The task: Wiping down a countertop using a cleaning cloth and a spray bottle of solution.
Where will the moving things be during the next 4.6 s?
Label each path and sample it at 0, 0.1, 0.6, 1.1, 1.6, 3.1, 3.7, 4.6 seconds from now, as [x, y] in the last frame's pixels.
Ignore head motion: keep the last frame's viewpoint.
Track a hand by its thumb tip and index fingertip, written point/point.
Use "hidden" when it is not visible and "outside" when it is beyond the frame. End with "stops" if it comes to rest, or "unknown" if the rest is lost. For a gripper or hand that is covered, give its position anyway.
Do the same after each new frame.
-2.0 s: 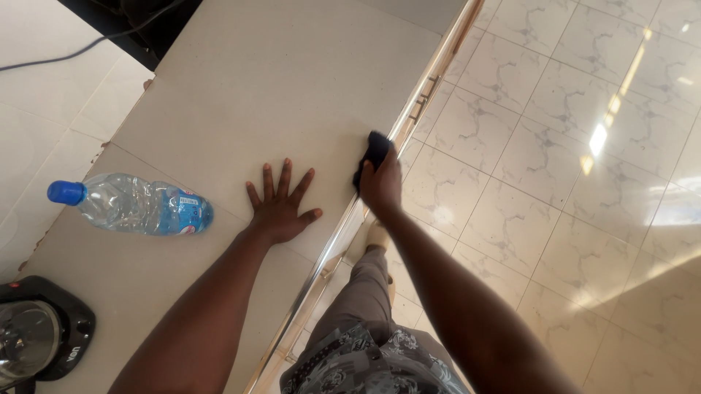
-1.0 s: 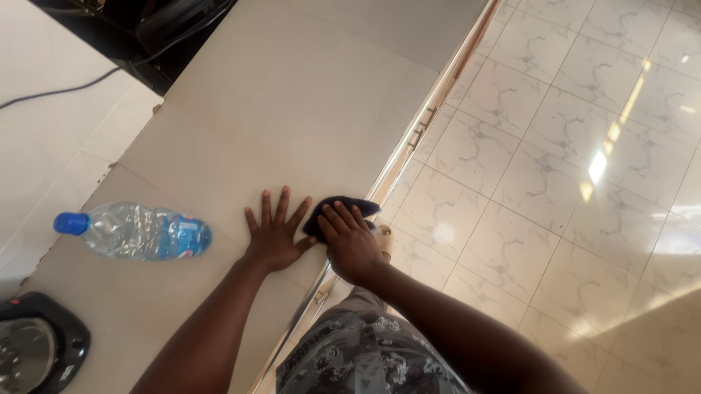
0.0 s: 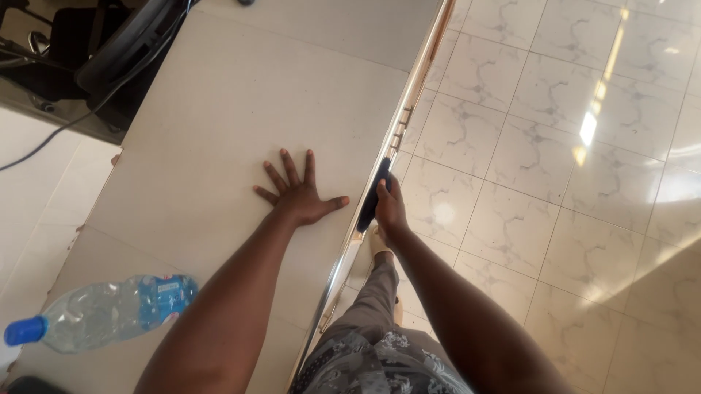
dark cleaning cloth: [373, 195] [370, 207] [377, 189] [386, 168] [360, 236] [345, 173] [355, 150] [391, 99]
left hand: [348, 204]/[306, 151] [347, 203]/[305, 151] [348, 204]/[305, 152] [349, 204]/[306, 152] [346, 204]/[305, 152] [295, 188]/[290, 188] [294, 191]/[260, 162] [301, 190]/[263, 152]
right hand: [384, 183]/[383, 175] [380, 193]/[373, 198] [386, 172]/[383, 170] [394, 158]/[394, 152] [362, 230]/[368, 217] [336, 210]/[323, 176] [346, 184]/[335, 152] [368, 116]/[384, 80]

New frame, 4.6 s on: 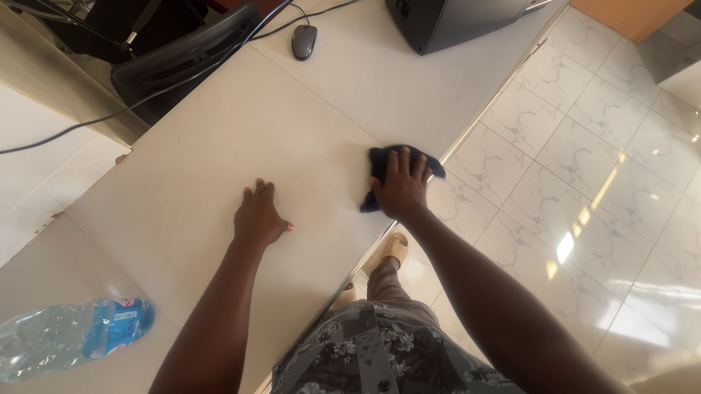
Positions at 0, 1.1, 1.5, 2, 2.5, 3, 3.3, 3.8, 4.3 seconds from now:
dark cleaning cloth: [396, 170] [397, 165] [374, 154] [368, 175] [375, 147] [347, 131] [311, 108] [257, 75] [282, 93]
left hand: [291, 228]/[267, 183] [276, 211]/[245, 156] [276, 211]/[245, 154] [278, 212]/[246, 156] [278, 209]/[245, 151] [259, 171]/[217, 122] [263, 168]/[212, 117] stops
right hand: [372, 179]/[395, 151] [373, 174]/[395, 145] [355, 168]/[363, 135] [348, 191]/[355, 162] [356, 161]/[369, 135] [331, 147]/[337, 118] [299, 124]/[301, 98] [245, 89]/[243, 62] [269, 109]/[271, 82]

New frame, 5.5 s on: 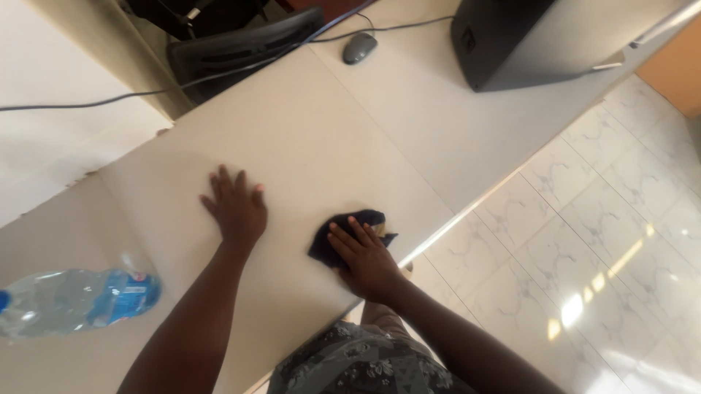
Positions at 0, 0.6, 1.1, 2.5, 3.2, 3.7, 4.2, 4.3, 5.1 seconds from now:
dark cleaning cloth: [347, 235] [360, 171] [330, 207] [356, 217] [364, 225] [365, 226] [355, 240] [356, 238] [368, 247]
clear plastic bottle with blue cap: [77, 301] [77, 301] [77, 301] [77, 301] [77, 301] [88, 279] [233, 253] [251, 251] [295, 228]
left hand: [260, 187]/[241, 173] [207, 190]/[191, 178] [207, 195]/[191, 179] [210, 198]/[193, 185] [185, 299]/[181, 318] [140, 284]/[88, 289] [215, 269]/[208, 256] [213, 266]/[218, 256] [250, 216]/[260, 220]
right hand: [335, 271]/[330, 235] [330, 180]/[353, 151] [317, 230]/[319, 196] [334, 235]/[349, 202] [341, 242]/[356, 208] [342, 244]/[358, 210] [360, 227]/[353, 232] [374, 221]/[361, 228] [384, 224]/[379, 237]

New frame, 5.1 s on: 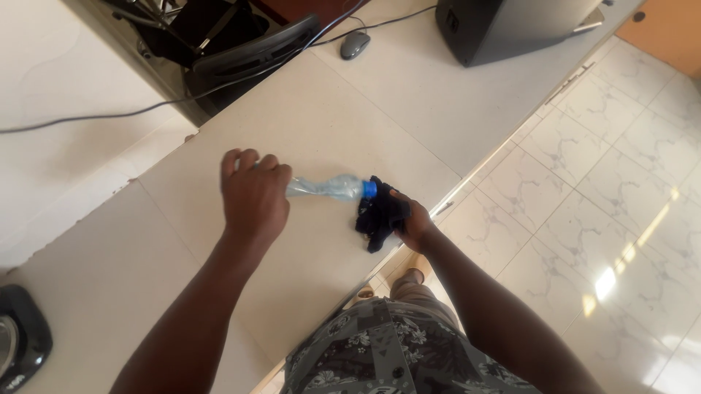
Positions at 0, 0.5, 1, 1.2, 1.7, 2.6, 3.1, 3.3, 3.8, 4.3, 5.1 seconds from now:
dark cleaning cloth: [381, 214] [380, 219] [378, 211] [380, 212] [380, 212] [410, 170] [416, 172] [431, 184] [435, 154] [428, 163] [421, 165]
clear plastic bottle with blue cap: [312, 187] [335, 177] [317, 180] [290, 168] [252, 165] [241, 166] stops
left hand: [271, 180]/[281, 183] [288, 171]/[300, 170] [295, 191]/[291, 187] [293, 190]/[282, 180] [274, 183]/[261, 167] [341, 206]/[332, 176] [344, 214]/[332, 167] [344, 214]/[334, 165] [338, 202]/[326, 165] [332, 200]/[313, 166] [339, 200]/[319, 167]
right hand: [394, 191]/[391, 205] [396, 194]/[385, 202] [392, 190]/[388, 204] [391, 191]/[388, 207] [393, 191]/[386, 201] [388, 187]/[396, 160] [397, 188]/[407, 165] [410, 196]/[426, 176] [418, 168]/[432, 148] [416, 184]/[422, 163] [406, 184]/[409, 162]

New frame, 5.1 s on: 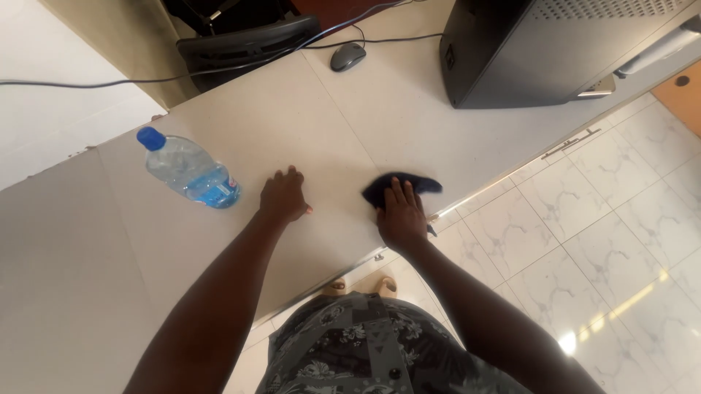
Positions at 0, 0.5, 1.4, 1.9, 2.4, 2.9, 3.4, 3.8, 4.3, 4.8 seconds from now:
dark cleaning cloth: [399, 193] [401, 185] [393, 108] [409, 181] [447, 180] [422, 211] [422, 218] [451, 201] [496, 176] [494, 180]
left hand: [309, 211]/[296, 172] [320, 190]/[304, 128] [320, 177]/[310, 115] [324, 178]/[314, 114] [323, 178]/[312, 116] [326, 179]/[314, 115] [320, 177]/[310, 116] [369, 178]/[364, 125] [393, 186]/[403, 130] [392, 187]/[405, 127]
right hand: [379, 210]/[388, 187] [375, 200]/[389, 177] [370, 124]/[387, 103] [380, 193]/[406, 175] [414, 183]/[446, 170] [394, 218]/[426, 205] [401, 220]/[438, 218] [429, 203]/[468, 204] [480, 174]/[514, 179] [472, 186]/[505, 182]

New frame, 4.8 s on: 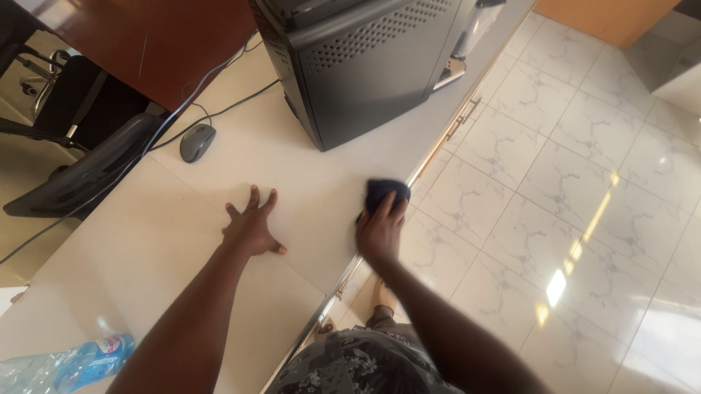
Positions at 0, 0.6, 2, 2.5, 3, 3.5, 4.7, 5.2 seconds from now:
dark cleaning cloth: [384, 198] [387, 157] [317, 197] [269, 160] [290, 192] [332, 224] [313, 241] [294, 260]
left hand: [283, 255]/[274, 188] [279, 256]/[274, 190] [236, 242]/[211, 188] [233, 238]/[211, 179] [231, 241]/[211, 181] [232, 240]/[207, 183] [241, 266]/[212, 229] [240, 266]/[210, 229]
right hand: [365, 214]/[397, 195] [359, 164]/[377, 139] [290, 216]/[309, 186] [245, 171]/[270, 140] [272, 215]/[282, 182] [309, 250]/[323, 215] [308, 272]/[300, 240] [292, 295]/[281, 265]

